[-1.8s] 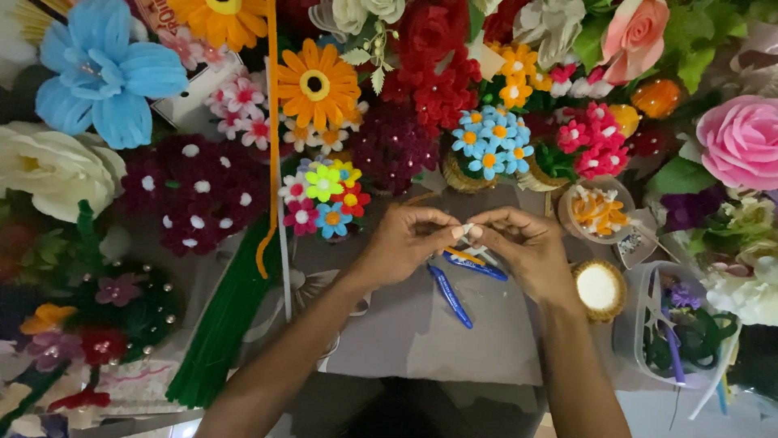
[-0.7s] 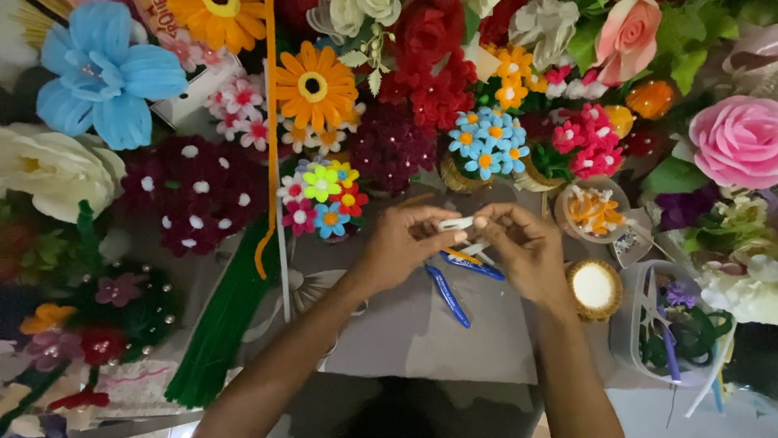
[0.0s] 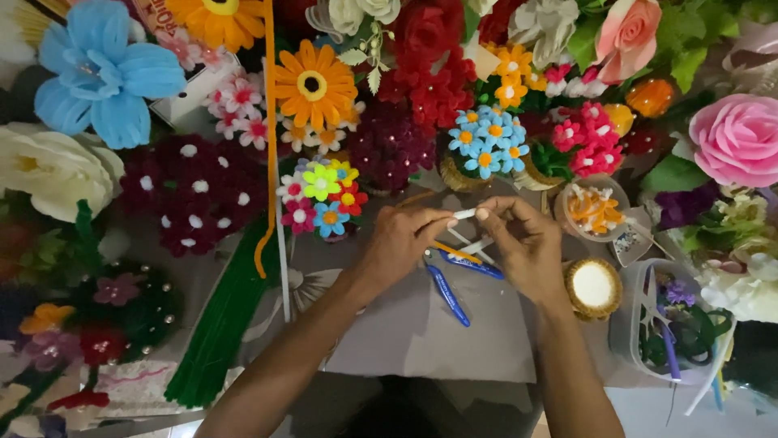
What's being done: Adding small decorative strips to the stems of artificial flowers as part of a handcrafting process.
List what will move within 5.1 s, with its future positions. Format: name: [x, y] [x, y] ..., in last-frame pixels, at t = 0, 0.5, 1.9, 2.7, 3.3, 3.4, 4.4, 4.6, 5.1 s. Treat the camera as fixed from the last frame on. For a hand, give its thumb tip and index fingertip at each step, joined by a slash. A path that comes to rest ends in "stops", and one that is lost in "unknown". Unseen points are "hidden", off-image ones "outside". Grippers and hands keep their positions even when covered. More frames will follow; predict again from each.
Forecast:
short white pipe cleaner piece: [461, 238] [461, 238] [457, 223] [452, 221] [452, 225] [454, 226] [450, 231] [450, 231] [459, 218]
left hand: [451, 220]/[458, 211] [440, 231]/[444, 212] [454, 212]/[452, 202] [450, 206]/[446, 196] [455, 203]/[448, 191] [455, 204]/[447, 191] [452, 203]/[447, 192] [444, 200]/[442, 192] [440, 192]/[443, 188]
right hand: [475, 213]/[475, 209] [482, 206]/[485, 201] [452, 243]/[451, 233] [456, 251]/[450, 244] [454, 259]/[447, 253] [456, 259]/[449, 253] [452, 272]/[446, 269] [455, 266]/[446, 261] [474, 229]/[474, 225]

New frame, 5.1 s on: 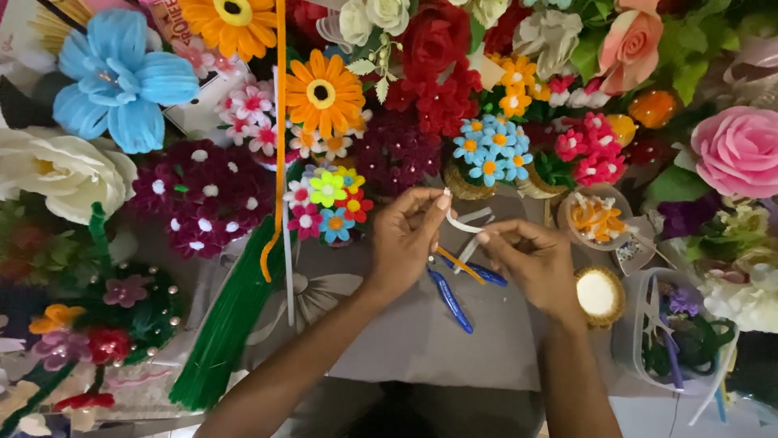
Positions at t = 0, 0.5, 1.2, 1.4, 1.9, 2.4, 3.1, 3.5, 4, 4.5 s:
short white pipe cleaner piece: [463, 225] [481, 243] [481, 228] [470, 230] [467, 221] [466, 224] [462, 225] [461, 220] stops
left hand: [445, 199]/[447, 195] [463, 214]/[459, 204] [460, 211]/[459, 205] [462, 214]/[457, 206] [464, 218]/[463, 208] [466, 221]/[465, 211] [460, 214]/[459, 206] [453, 207]/[449, 201] stops
right hand: [478, 236]/[478, 232] [491, 222]/[492, 205] [495, 220]/[498, 203] [471, 226]/[472, 210] [468, 234]/[459, 220] [468, 237]/[456, 224] [463, 231]/[457, 218] [460, 232]/[466, 216] [455, 232]/[456, 223] [459, 232]/[462, 222]

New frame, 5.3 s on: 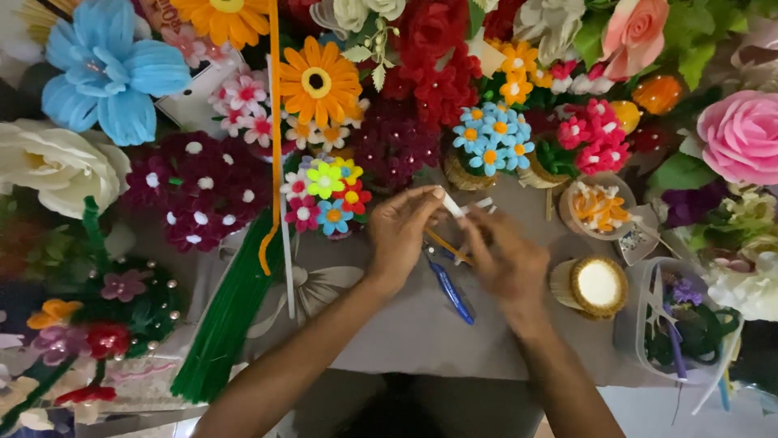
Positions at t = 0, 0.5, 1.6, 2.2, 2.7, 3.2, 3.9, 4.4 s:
short white pipe cleaner piece: [452, 207] [451, 213] hidden hidden hidden [461, 222] [461, 222] [469, 211]
short orange pipe cleaner piece: [445, 245] [442, 243] [469, 221] [463, 245] [472, 219] [456, 219] [453, 211] [451, 230]
left hand: [444, 193]/[442, 188] [442, 198]/[438, 194] [466, 209]/[464, 201] [462, 212]/[458, 206] [467, 210]/[462, 205] [449, 198]/[450, 198] [440, 193]/[440, 190] [453, 211]/[448, 201]
right hand: [460, 223]/[466, 214] [462, 254]/[456, 248] [470, 239]/[470, 236] [461, 248]/[455, 249] [470, 245]/[465, 244] [463, 256]/[457, 244] [470, 239]/[470, 229] [472, 228]/[477, 229]

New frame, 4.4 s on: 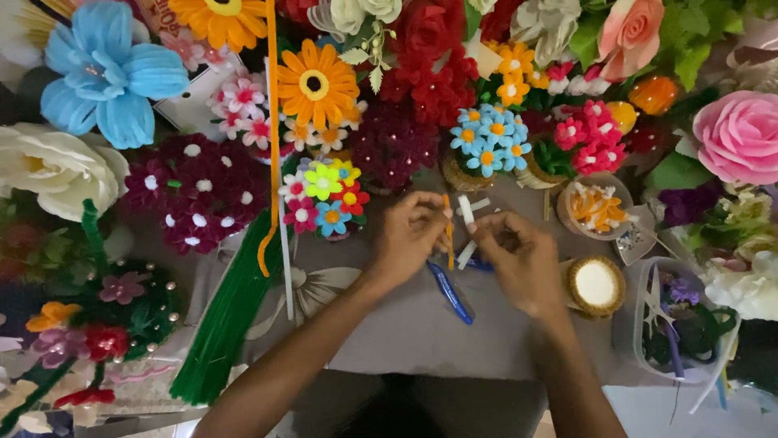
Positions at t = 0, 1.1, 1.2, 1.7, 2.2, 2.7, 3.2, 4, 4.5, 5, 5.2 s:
short white pipe cleaner piece: [467, 212] hidden hidden [459, 228] stops
short orange pipe cleaner piece: [449, 231] [465, 234] [465, 235] [476, 223] [468, 212] [468, 216] [460, 218] [460, 216] [457, 215] [452, 212] [449, 210]
right hand: [471, 228]/[475, 230] [465, 255]/[456, 239] [468, 260]/[459, 242] [483, 226]/[484, 206] [471, 233]/[459, 222] [466, 233]/[460, 215] [464, 227]/[466, 219] [464, 231]/[462, 222] [449, 232]/[464, 212] [457, 229]/[460, 220] [454, 228]/[455, 219]

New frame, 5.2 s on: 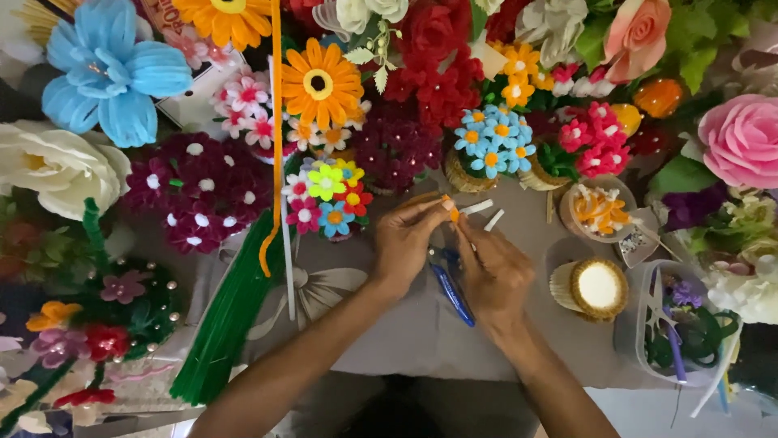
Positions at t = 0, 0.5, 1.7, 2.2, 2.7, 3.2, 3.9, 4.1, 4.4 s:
short white pipe cleaner piece: [462, 229] [462, 229] [462, 229] [462, 229] [477, 224] [468, 228] [488, 202] [490, 209] [510, 202]
short orange pipe cleaner piece: [452, 212] [454, 210] [464, 211] [459, 205] [460, 205] [466, 206] [475, 213] stops
left hand: [453, 205]/[451, 200] [447, 204]/[446, 199] [454, 206]/[453, 201] [450, 201]/[451, 198] [447, 200]/[448, 195] [453, 206]/[458, 199] [456, 218]/[467, 211] [461, 219]/[472, 211] [472, 229]/[473, 218]
right hand: [456, 229]/[458, 221] [452, 225]/[455, 219] [469, 222]/[464, 221] [459, 243]/[466, 232] [477, 238]/[475, 226] [464, 236]/[460, 234] [488, 208]/[487, 204] [485, 210]/[480, 202] [501, 198]/[498, 197]

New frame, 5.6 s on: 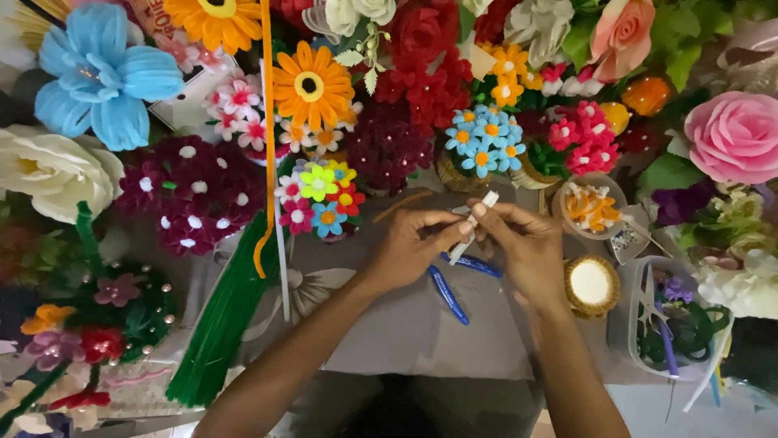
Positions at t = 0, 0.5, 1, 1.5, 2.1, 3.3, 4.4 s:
short white pipe cleaner piece: hidden hidden hidden hidden [461, 212] [459, 239] [444, 246]
short white pipe cleaner piece: [481, 209] [480, 211] [469, 199] [468, 197] [452, 187] [458, 197] [446, 186]
short orange pipe cleaner piece: hidden hidden hidden [437, 240] [449, 233] [435, 245] [452, 227]
left hand: [476, 229]/[480, 225] [465, 232]/[470, 222] [457, 222]/[458, 223] [458, 222]/[457, 216] [460, 215]/[456, 205] [454, 222]/[451, 235] [456, 215]/[452, 208]
right hand: [477, 204]/[476, 209] [475, 208]/[475, 215] [480, 203]/[475, 206] [463, 223]/[466, 216] [459, 220]/[467, 206] [460, 230]/[463, 227] [454, 248]/[452, 239]

